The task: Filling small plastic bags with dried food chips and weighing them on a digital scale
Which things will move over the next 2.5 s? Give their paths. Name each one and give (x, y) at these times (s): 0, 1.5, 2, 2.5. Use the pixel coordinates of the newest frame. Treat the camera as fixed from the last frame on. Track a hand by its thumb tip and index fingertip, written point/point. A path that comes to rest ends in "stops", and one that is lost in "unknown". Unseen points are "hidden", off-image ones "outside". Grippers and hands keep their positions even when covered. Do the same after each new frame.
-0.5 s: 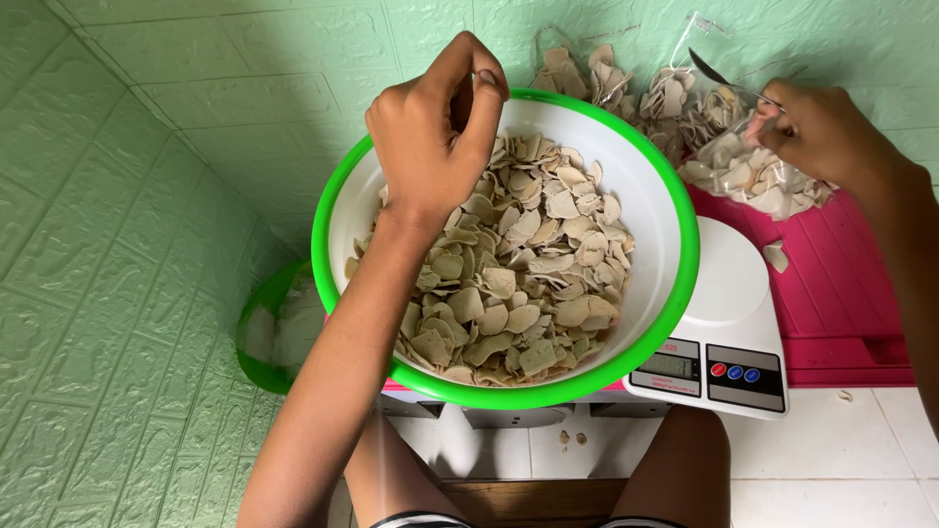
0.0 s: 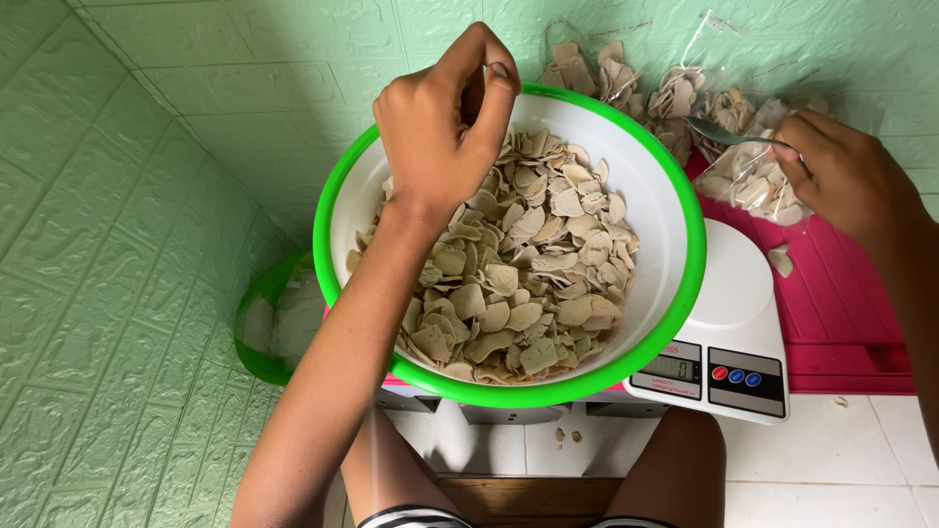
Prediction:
metal spoon: (737, 138) (244, 137) (291, 138) (290, 144)
left hand: (487, 70)/(500, 97) (236, 110)/(280, 110) (333, 313)/(300, 321) (294, 317)/(297, 323)
right hand: (782, 152)/(790, 154) (341, 92)/(362, 91) (322, 135)/(349, 157) (326, 138)/(349, 158)

